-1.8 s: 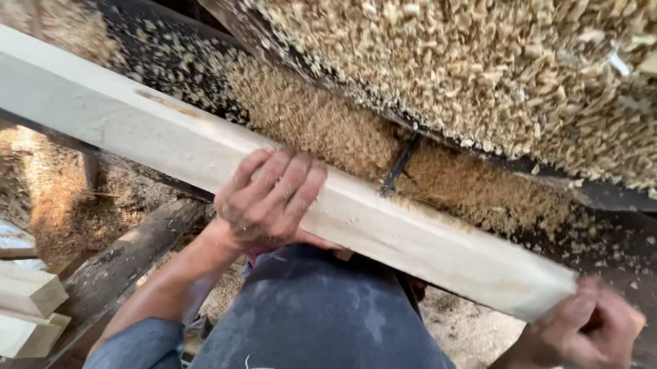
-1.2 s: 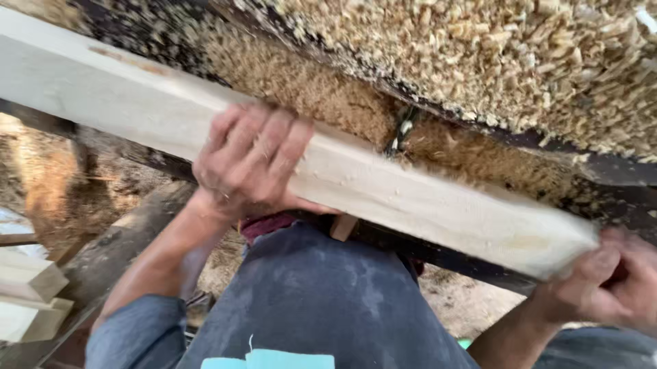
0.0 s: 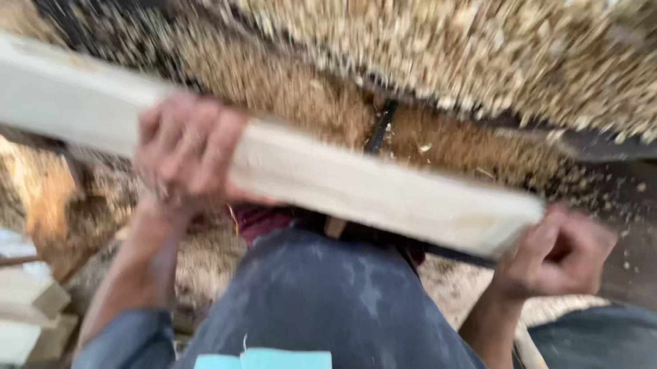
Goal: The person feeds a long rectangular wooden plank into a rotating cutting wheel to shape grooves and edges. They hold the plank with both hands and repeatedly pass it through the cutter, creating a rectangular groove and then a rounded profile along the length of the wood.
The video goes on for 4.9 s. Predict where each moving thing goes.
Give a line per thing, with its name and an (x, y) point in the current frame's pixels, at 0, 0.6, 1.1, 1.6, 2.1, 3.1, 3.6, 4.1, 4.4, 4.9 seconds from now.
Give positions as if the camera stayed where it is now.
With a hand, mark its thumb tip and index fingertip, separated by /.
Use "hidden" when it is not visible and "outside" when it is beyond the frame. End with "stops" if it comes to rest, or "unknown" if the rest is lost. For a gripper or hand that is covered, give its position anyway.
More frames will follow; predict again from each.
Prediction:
long pale wooden plank: (257, 162) (252, 169) (243, 172) (246, 163) (238, 164) (258, 169) (266, 157) (257, 175) (273, 166) (266, 171)
left hand: (280, 191)/(238, 130) (268, 188)/(226, 124) (242, 189)/(199, 130) (258, 196)/(205, 127) (247, 190)/(198, 124) (319, 178)/(304, 136) (285, 150)/(270, 124) (313, 206)/(277, 137) (340, 203)/(316, 141) (309, 161)/(301, 132)
right hand: (558, 226)/(552, 228) (542, 216)/(539, 214) (527, 224)/(529, 221) (518, 225)/(521, 219) (523, 219)/(528, 215) (594, 218)/(597, 219) (560, 208)/(564, 215) (454, 250)/(521, 205) (496, 254)/(557, 211) (482, 251)/(544, 211)

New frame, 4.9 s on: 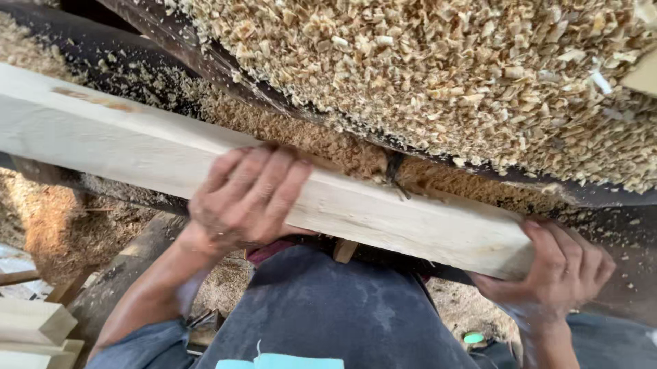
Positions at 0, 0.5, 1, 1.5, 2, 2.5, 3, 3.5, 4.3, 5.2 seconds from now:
long pale wooden plank: (267, 182) (226, 156) (229, 158) (232, 157) (203, 177) (250, 192) (267, 180) (266, 170) (268, 172) (270, 167)
left hand: (310, 177)/(304, 149) (268, 178)/(237, 117) (272, 195)/(229, 129) (295, 246)/(276, 211) (292, 233)/(258, 190) (269, 190)/(269, 179) (262, 154)/(262, 147) (258, 148)/(255, 140) (254, 135)/(253, 129) (256, 142)/(255, 131)
right hand: (472, 267)/(531, 231) (403, 233)/(466, 200) (413, 232)/(478, 203) (465, 283)/(491, 251) (438, 256)/(499, 260) (573, 302)/(532, 284) (539, 257)/(522, 262) (557, 240)/(531, 244) (576, 221)/(543, 234) (579, 240)/(533, 246)

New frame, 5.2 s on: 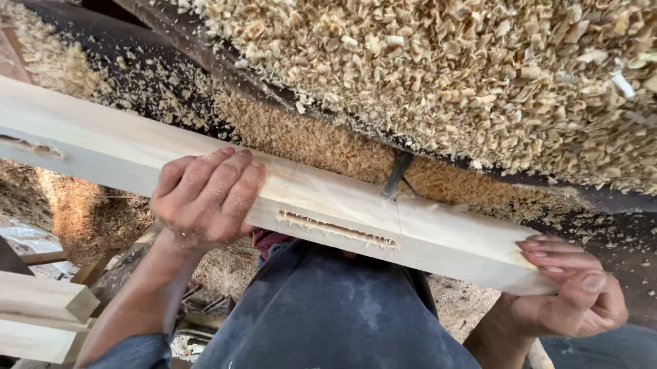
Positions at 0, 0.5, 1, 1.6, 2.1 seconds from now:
left hand: (256, 175)/(256, 160) (267, 186)/(252, 169) (265, 188)/(262, 174) (264, 183)/(257, 165) (269, 185)/(264, 175)
right hand: (595, 271)/(547, 271) (620, 271)/(579, 275) (594, 287)/(548, 286) (635, 279)/(580, 276) (603, 290)/(551, 286)

